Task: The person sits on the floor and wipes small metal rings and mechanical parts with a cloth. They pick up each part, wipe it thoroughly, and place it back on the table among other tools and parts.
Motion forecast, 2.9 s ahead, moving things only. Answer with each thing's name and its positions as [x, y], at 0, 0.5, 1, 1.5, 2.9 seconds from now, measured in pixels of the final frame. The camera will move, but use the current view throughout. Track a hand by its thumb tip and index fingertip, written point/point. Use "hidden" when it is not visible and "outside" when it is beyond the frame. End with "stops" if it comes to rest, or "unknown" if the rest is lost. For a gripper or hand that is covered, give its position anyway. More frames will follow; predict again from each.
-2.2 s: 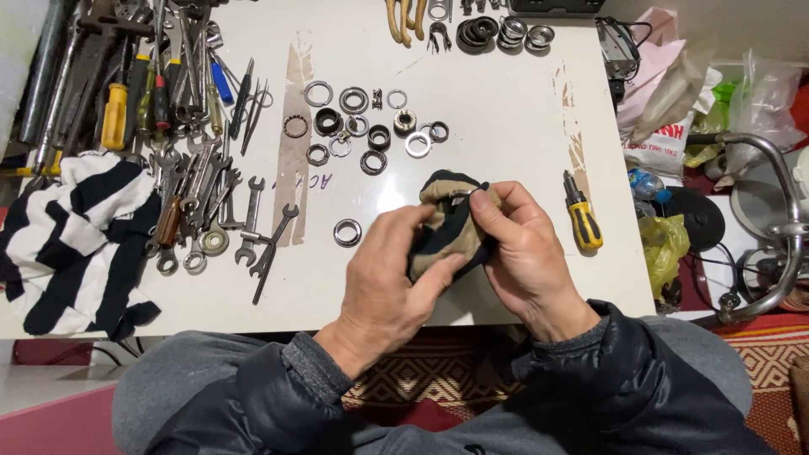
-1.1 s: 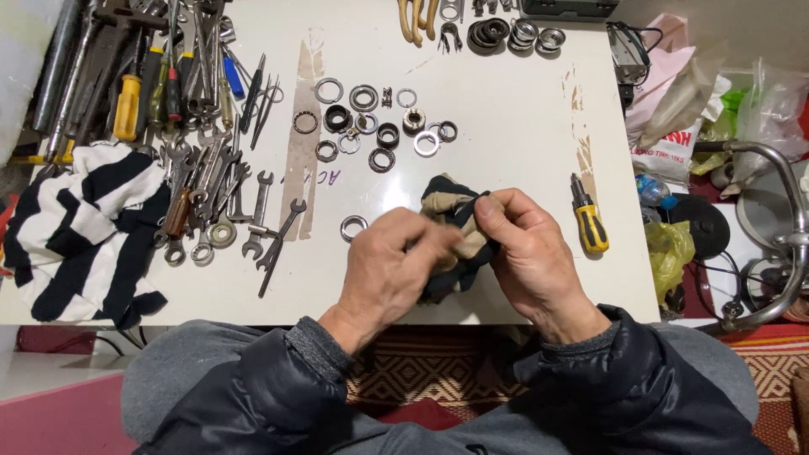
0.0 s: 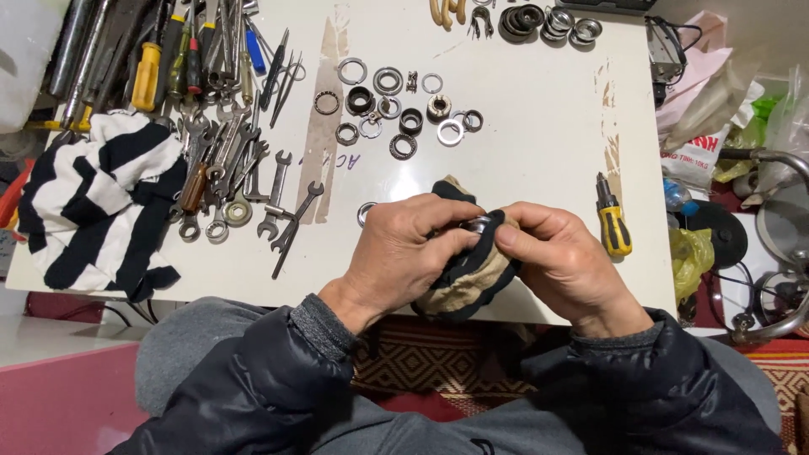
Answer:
left hand: [473, 235]/[479, 211] [466, 236]/[486, 218] [479, 243]/[494, 223] [483, 239]/[490, 208] [478, 241]/[484, 219]
right hand: [499, 225]/[489, 234] [489, 230]/[494, 248] [491, 229]/[500, 253] [502, 219]/[499, 239] [497, 223]/[496, 244]

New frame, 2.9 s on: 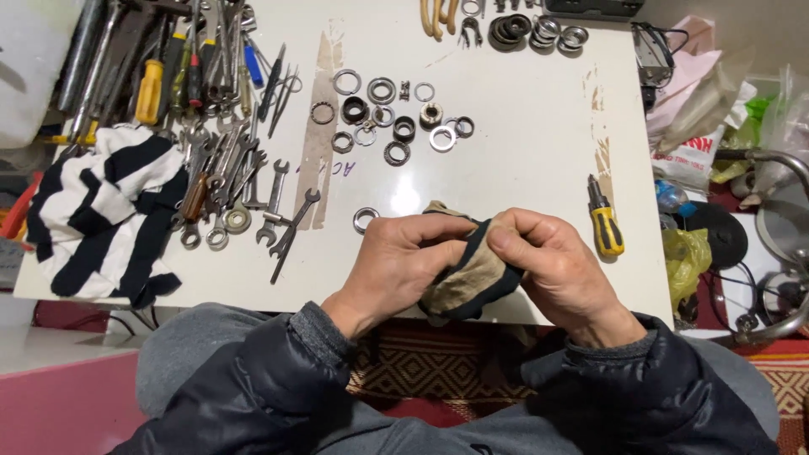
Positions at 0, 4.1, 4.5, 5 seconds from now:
black and beige striped cloth: [469, 270] [502, 231] [452, 244] [456, 239]
left hand: [472, 243]/[478, 222] [96, 368]/[83, 350] [360, 233]/[375, 216] [448, 234]/[459, 200]
right hand: [492, 225]/[491, 246] [552, 205]/[536, 197] [500, 232]/[498, 227] [482, 232]/[474, 214]

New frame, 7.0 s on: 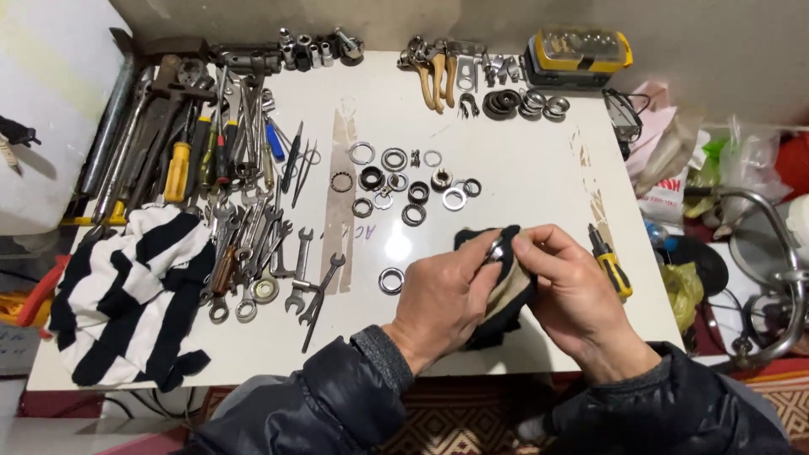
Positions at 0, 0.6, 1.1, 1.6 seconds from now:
black and beige striped cloth: [502, 288] [495, 285] [490, 277] [509, 263]
shiny metal ring part: [494, 252] [491, 263] [484, 251] [476, 240]
left hand: [495, 261]/[498, 231] [494, 270]/[496, 240] [484, 275]/[494, 249] [452, 253]/[459, 244]
right hand: [515, 237]/[514, 238] [513, 256]/[516, 251] [501, 262]/[501, 259] [520, 260]/[516, 247]

